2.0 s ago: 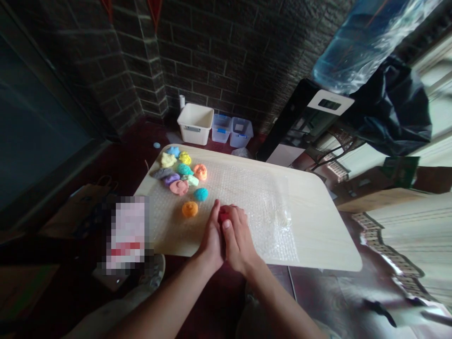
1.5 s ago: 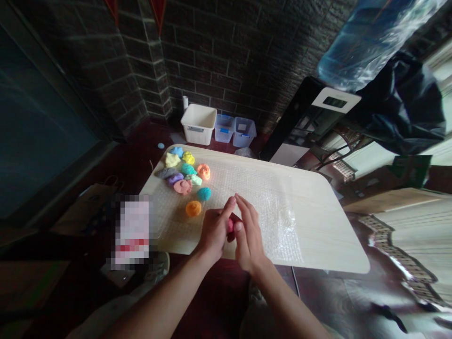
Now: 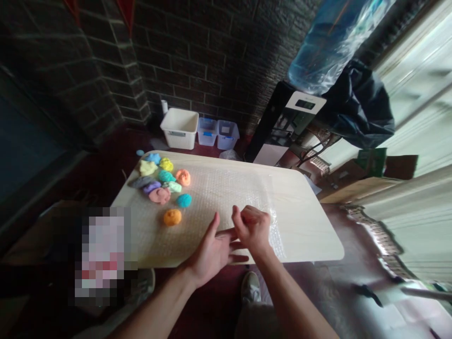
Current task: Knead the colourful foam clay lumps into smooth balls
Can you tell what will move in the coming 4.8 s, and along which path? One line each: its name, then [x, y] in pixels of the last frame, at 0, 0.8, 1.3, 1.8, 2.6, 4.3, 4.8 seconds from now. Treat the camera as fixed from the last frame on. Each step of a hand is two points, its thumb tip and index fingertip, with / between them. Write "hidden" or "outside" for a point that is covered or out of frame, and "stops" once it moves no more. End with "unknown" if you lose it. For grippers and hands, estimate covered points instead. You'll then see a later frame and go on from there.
dark pink foam clay lump: [239, 234] [218, 238] [205, 241] [212, 215] [228, 220] hidden hidden
left hand: [220, 211]/[249, 236] [194, 200]/[213, 206] [205, 198]/[203, 232] [208, 208]/[213, 206] [228, 214]/[233, 220] unknown
right hand: [234, 206]/[244, 229] [190, 236]/[190, 218] [241, 206]/[233, 197] [224, 215]/[222, 204] [227, 226]/[219, 207] [197, 237]/[203, 204] [216, 223]/[213, 199]

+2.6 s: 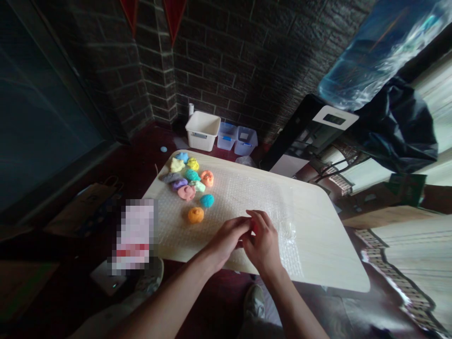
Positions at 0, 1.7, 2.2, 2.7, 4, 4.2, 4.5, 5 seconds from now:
dark pink foam clay lump: [252, 227] hidden hidden hidden [221, 226] [225, 230] [231, 236] [227, 232]
right hand: [249, 232]/[243, 213] [224, 239]/[232, 208] [242, 228]/[241, 204] [230, 234]/[223, 216] [216, 239]/[217, 214] [218, 241]/[222, 210] [256, 218]/[249, 208] [250, 218]/[242, 214]

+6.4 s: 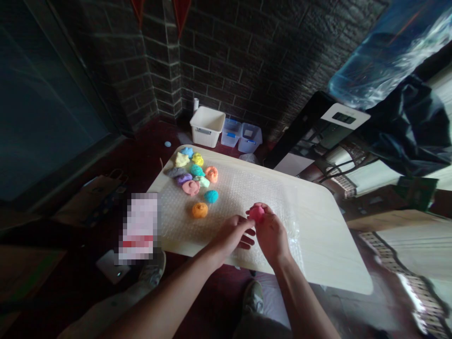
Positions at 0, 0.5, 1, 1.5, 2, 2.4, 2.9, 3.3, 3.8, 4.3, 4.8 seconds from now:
dark pink foam clay lump: [257, 213] [247, 210] [245, 215] [253, 216] [263, 216] [277, 231] [258, 229] [242, 227] [233, 230] [242, 223] [240, 223]
left hand: [253, 220]/[253, 225] [255, 213]/[246, 213] [252, 218]/[250, 213] [251, 221]/[258, 219] [237, 207]/[244, 213] [241, 210]/[246, 217] [244, 212]/[248, 219] [238, 201]/[248, 216] [238, 199]/[234, 222] [233, 200]/[247, 213] [237, 203]/[260, 226]
right hand: [264, 211]/[256, 208] [256, 215]/[255, 201] [247, 222]/[244, 203] [251, 226]/[245, 206] [261, 223]/[261, 214] [274, 206]/[279, 226] [268, 206]/[275, 226] [252, 218]/[242, 206] [272, 206]/[260, 204] [256, 216]/[249, 207] [281, 206]/[276, 233]

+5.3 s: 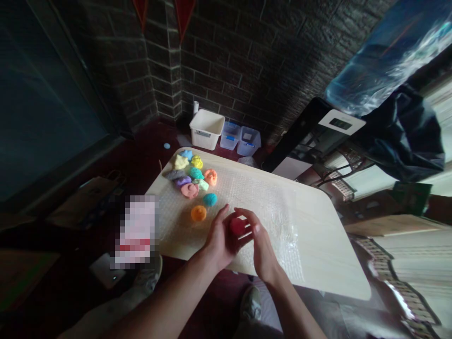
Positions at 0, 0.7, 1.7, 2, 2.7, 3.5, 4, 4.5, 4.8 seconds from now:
dark pink foam clay lump: [237, 226] [230, 231] [232, 229] [233, 229] [236, 221] [257, 208] [250, 217] [246, 226] [244, 230]
orange foam clay ball: [198, 214] [198, 214] [198, 214] [198, 214] [198, 214] [200, 213] [201, 212] [220, 221] [222, 226]
left hand: [230, 207]/[240, 213] [237, 202]/[233, 223] [236, 212]/[243, 219] [235, 208]/[238, 217] [223, 199]/[240, 209] [206, 216]/[205, 200] [203, 217]/[207, 206] [225, 225]/[228, 215] [229, 227]/[229, 220]
right hand: [261, 220]/[242, 212] [266, 213]/[254, 214] [261, 209]/[262, 235] [268, 219]/[249, 214] [254, 218]/[248, 210] [261, 194]/[252, 207] [248, 206]/[243, 207] [232, 220]/[224, 216] [225, 230]/[221, 221]

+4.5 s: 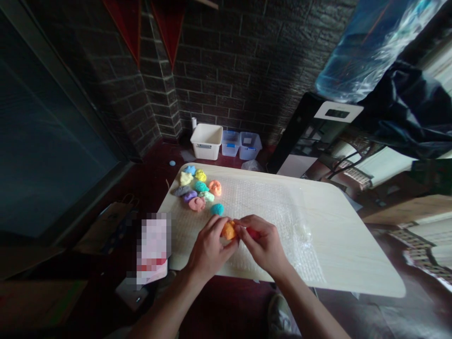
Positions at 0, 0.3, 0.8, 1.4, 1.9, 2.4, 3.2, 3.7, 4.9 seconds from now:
dark pink foam clay lump: [253, 233] [250, 236] [246, 247] [257, 232] [251, 228] [251, 231] [257, 233] hidden [220, 245]
orange foam clay ball: [228, 231] [230, 235] [231, 239] [227, 231] [217, 223] [213, 235] [212, 215] [210, 220] [210, 220]
left hand: [234, 234]/[235, 224] [237, 236]/[236, 229] [237, 236]/[242, 226] [227, 216]/[225, 234] [218, 210]/[220, 212] [220, 208]/[211, 227] [213, 221]/[221, 210] [225, 221]/[224, 213] [221, 209]/[220, 235]
right hand: [238, 228]/[230, 225] [233, 239]/[228, 231] [237, 231]/[234, 245] [254, 216]/[245, 218] [258, 214]/[246, 215] [255, 216]/[245, 218] [254, 217]/[255, 223] [261, 216]/[273, 234] [251, 218]/[244, 217]

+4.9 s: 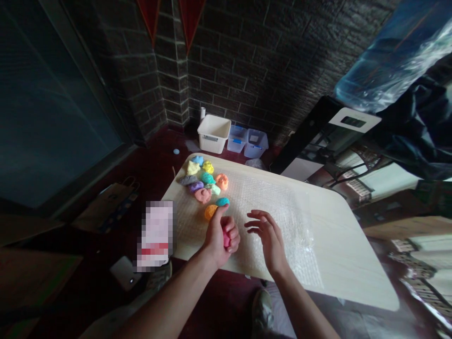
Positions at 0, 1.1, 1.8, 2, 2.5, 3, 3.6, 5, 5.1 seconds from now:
dark pink foam clay lump: [227, 239] [245, 224] [244, 218] [245, 222] [250, 223] [251, 222] [249, 222] [239, 224] [243, 225]
left hand: [230, 203]/[227, 229] [244, 226]/[250, 203] [252, 218]/[251, 212] [253, 220]/[254, 214] [254, 217]/[254, 211] [254, 219]/[253, 212] [256, 221]/[257, 222] [239, 216]/[246, 215] [239, 214]/[247, 217]
right hand: [261, 216]/[252, 215] [242, 233]/[242, 217] [246, 227]/[246, 215] [244, 230]/[245, 215] [249, 228]/[248, 215] [250, 225]/[247, 221] [250, 229]/[249, 216] [249, 231]/[248, 214] [245, 233]/[244, 215]

